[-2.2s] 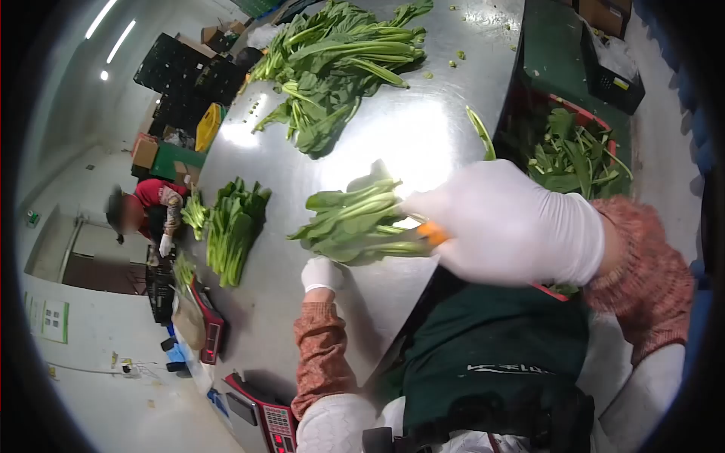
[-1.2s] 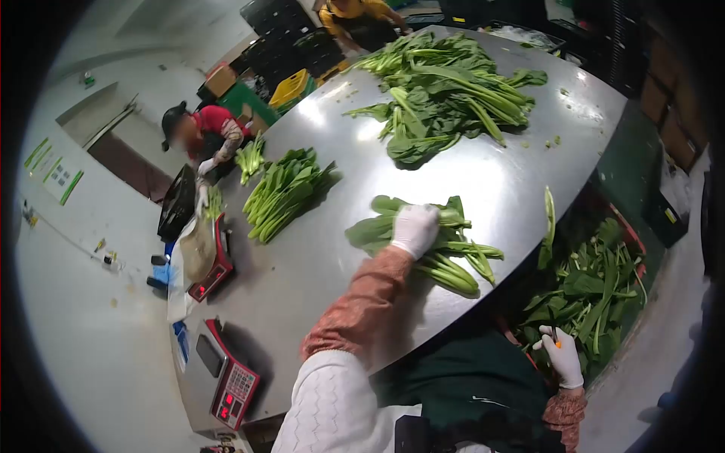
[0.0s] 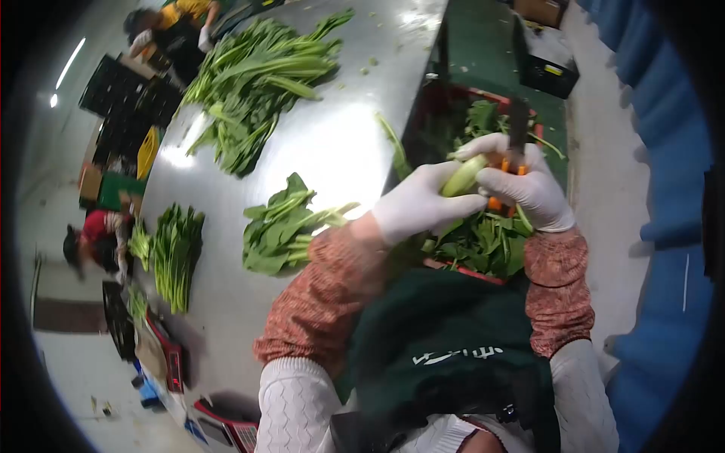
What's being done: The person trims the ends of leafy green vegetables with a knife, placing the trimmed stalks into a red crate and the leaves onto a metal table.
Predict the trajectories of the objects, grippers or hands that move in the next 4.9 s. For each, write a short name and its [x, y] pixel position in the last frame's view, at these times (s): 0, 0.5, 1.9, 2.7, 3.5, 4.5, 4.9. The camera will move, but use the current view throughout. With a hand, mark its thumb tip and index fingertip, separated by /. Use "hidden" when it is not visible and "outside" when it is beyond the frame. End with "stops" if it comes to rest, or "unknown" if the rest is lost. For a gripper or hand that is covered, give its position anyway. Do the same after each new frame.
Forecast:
orange utility knife: [513, 159] [539, 158] [520, 130] [510, 162] [483, 231] [511, 175] [239, 192]
small bunch of leafy stalks: [453, 187] [281, 234] [456, 130] [276, 180] [156, 244] hidden hidden
left hand: [486, 202]/[477, 201] [288, 233]/[287, 215] [470, 134]/[469, 114] [219, 177]/[229, 160] [145, 259]/[152, 256] [496, 228]/[499, 190] [266, 198]/[273, 204]
right hand: [478, 177]/[463, 153] [527, 151]/[528, 128] [485, 135]/[481, 112] [488, 148]/[478, 145] [466, 189]/[462, 191] [504, 141]/[481, 139] [342, 147]/[346, 109]

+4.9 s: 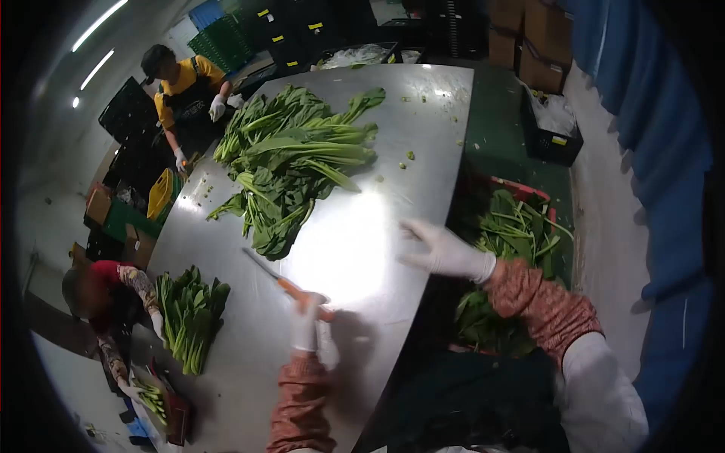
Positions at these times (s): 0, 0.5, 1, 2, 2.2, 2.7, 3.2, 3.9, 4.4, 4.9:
orange utility knife: [288, 287] [265, 303] [265, 306] [250, 311] [255, 281] [468, 220] [478, 234] [502, 301] [490, 340] [482, 334]
large heap of leafy greens: [297, 176] [291, 177] [301, 189] [324, 258] [334, 251] stops
thick leafy green stalk: hidden hidden [235, 253] [235, 253] [235, 253] [253, 238] [252, 227] [338, 273] [360, 276] [360, 276]
bunch of leafy green stalks: hidden hidden hidden hidden hidden hidden hidden hidden [445, 352] [476, 354]
left hand: [317, 296]/[321, 301] [282, 314]/[279, 313] [284, 314]/[280, 310] [267, 313]/[267, 314] [277, 290]/[266, 285] [246, 230]/[230, 238] [261, 231]/[259, 229] [332, 292]/[335, 245] [387, 328]/[392, 316] [444, 331]/[440, 322]
right hand: [402, 259]/[402, 219] [314, 138]/[323, 123] [291, 141]/[298, 134] [308, 261]/[318, 244] [271, 287]/[266, 249] [459, 195]/[450, 194] [463, 227]/[456, 222] [493, 291]/[490, 286] [480, 321]/[476, 329] [469, 347]/[465, 340]

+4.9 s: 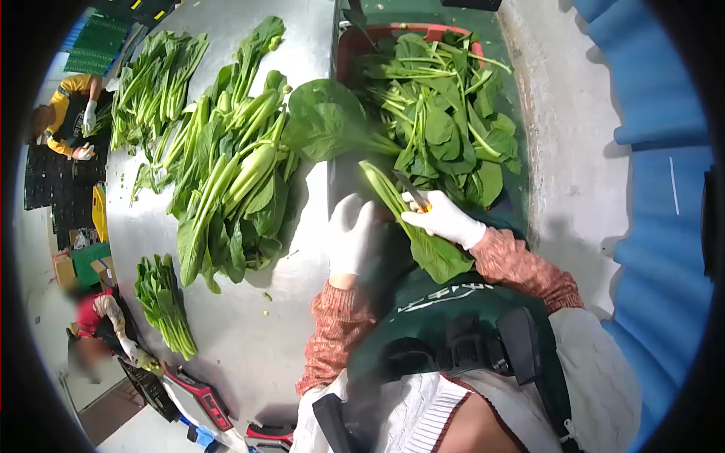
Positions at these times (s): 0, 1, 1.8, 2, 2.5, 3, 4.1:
orange utility knife: [416, 197] [454, 133] [417, 174] [451, 109] [399, 167] [467, 176] [498, 92]
bunch of leafy green stalks: [415, 224] [363, 199] [385, 199] [343, 213] [325, 239] [335, 195] [452, 191]
left hand: [366, 206]/[361, 197] [361, 193]/[356, 171] [391, 195]/[387, 180] [352, 210]/[349, 200] [345, 228]/[350, 228] [358, 179]/[359, 170] [459, 154]/[453, 125]
right hand: [404, 217]/[399, 209] [435, 124]/[428, 129] [403, 185]/[397, 169] [437, 114]/[441, 97] [380, 133]/[377, 143] [437, 194]/[426, 191] [497, 91]/[491, 79]

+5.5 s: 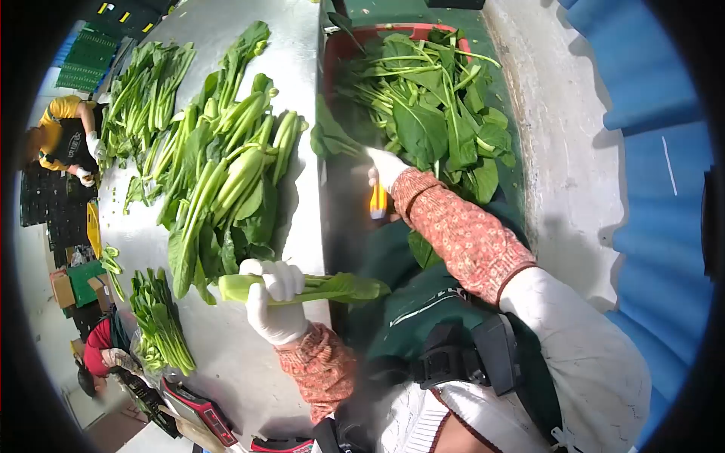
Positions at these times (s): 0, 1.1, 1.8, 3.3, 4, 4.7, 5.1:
orange utility knife: [378, 193] [445, 147] [519, 66] hidden [227, 82] [369, 115] [353, 175]
bunch of leafy green stalks: [297, 288] [368, 190] [391, 119] [213, 365] [186, 348] [304, 221] [313, 224]
left hand: [255, 285]/[257, 268] [391, 183]/[381, 159] [411, 110]/[395, 92] [218, 361]/[192, 346] [206, 319]/[173, 312] [333, 219]/[317, 177] [337, 220]/[325, 197]
right hand: [364, 146]/[360, 155] [447, 145]/[434, 125] [492, 77]/[500, 84] [215, 181]/[208, 172] [187, 134]/[197, 133] [364, 117]/[341, 99] [343, 202]/[357, 182]

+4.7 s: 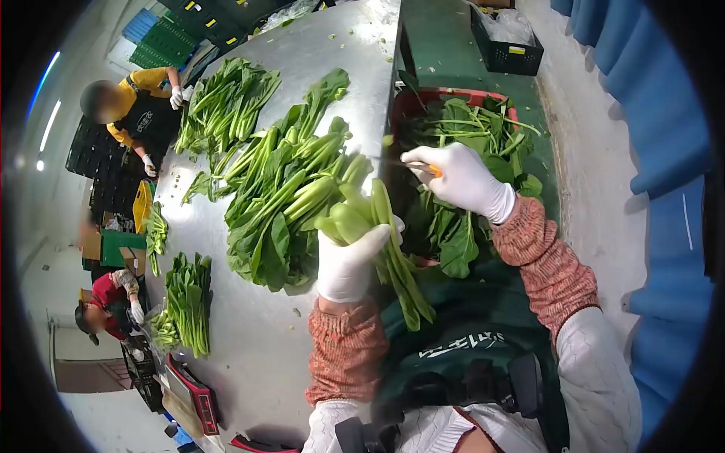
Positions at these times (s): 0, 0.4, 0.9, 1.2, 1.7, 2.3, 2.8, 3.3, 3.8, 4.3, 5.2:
orange utility knife: [421, 166] [403, 205] [305, 173] [304, 164] [396, 162] [444, 173] [426, 170] [459, 138] [505, 158] [436, 185] [326, 153]
thick leafy green stalk: [300, 206] [300, 206] [300, 206] [300, 206] [300, 206] [300, 206] [300, 206] [300, 206] [300, 206] [300, 206] [242, 189]
bunch of leafy green stalks: [365, 226] [367, 238] [307, 287] [292, 299] [363, 248] [378, 233] [397, 232] [275, 290] [204, 321] hidden hidden
left hand: [385, 228]/[379, 200] [386, 238]/[380, 219] [319, 282]/[311, 262] [302, 292]/[293, 274] [368, 244]/[350, 225] [396, 240]/[384, 216] [418, 231]/[403, 205] [273, 281]/[264, 245] [182, 352]/[192, 335] [248, 363]/[152, 340] [283, 332]/[189, 326]
right hand: [417, 167]/[403, 151] [393, 222]/[405, 211] [306, 178]/[295, 165] [289, 181]/[294, 174] [357, 182]/[369, 201] [455, 176]/[440, 162] [414, 193]/[416, 173] [441, 151]/[436, 133] [491, 166]/[489, 155] [419, 191]/[419, 181] [282, 144]/[299, 156]

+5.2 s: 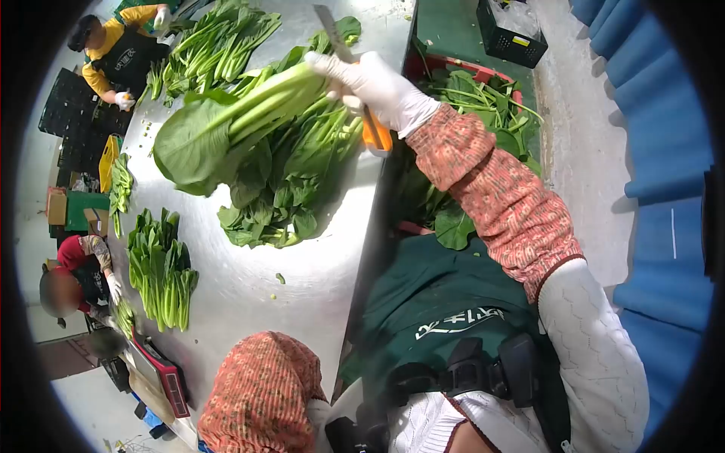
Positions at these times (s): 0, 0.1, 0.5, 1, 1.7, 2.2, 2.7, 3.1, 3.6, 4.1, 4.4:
orange utility knife: [358, 85] [365, 87] [407, 89] [517, 108] [555, 100] [513, 105] [461, 84] [521, 79] [497, 113] hidden hidden
thick leafy green stalk: [238, 119] [238, 115] [266, 128] [434, 130] [477, 134] [469, 139] [417, 155] [284, 191] [171, 277] [164, 256] [153, 255]
neat stack of trimmed greens: [161, 270] [161, 270] [161, 270] [161, 270] [161, 270] [161, 270] [161, 270] [161, 270] [161, 270] [151, 261] [140, 257]
left hand: [364, 322]/[211, 385] [369, 320]/[244, 409] [305, 182]/[181, 61] [482, 120]/[455, 81] [518, 117]/[506, 92] [504, 153]/[500, 119] [454, 138]/[442, 123] [265, 143]/[276, 123] [149, 318]/[175, 321] [152, 286]/[156, 282] [143, 284]/[151, 279]
right hand: [308, 64]/[319, 86] [325, 54]/[328, 83] [365, 64]/[375, 101] [518, 105]/[513, 71] [538, 106]/[515, 76] [501, 134]/[498, 109] [429, 108]/[438, 96] [494, 82]/[496, 83] [492, 120]/[490, 116] [481, 155]/[481, 157] [478, 166]/[478, 167]

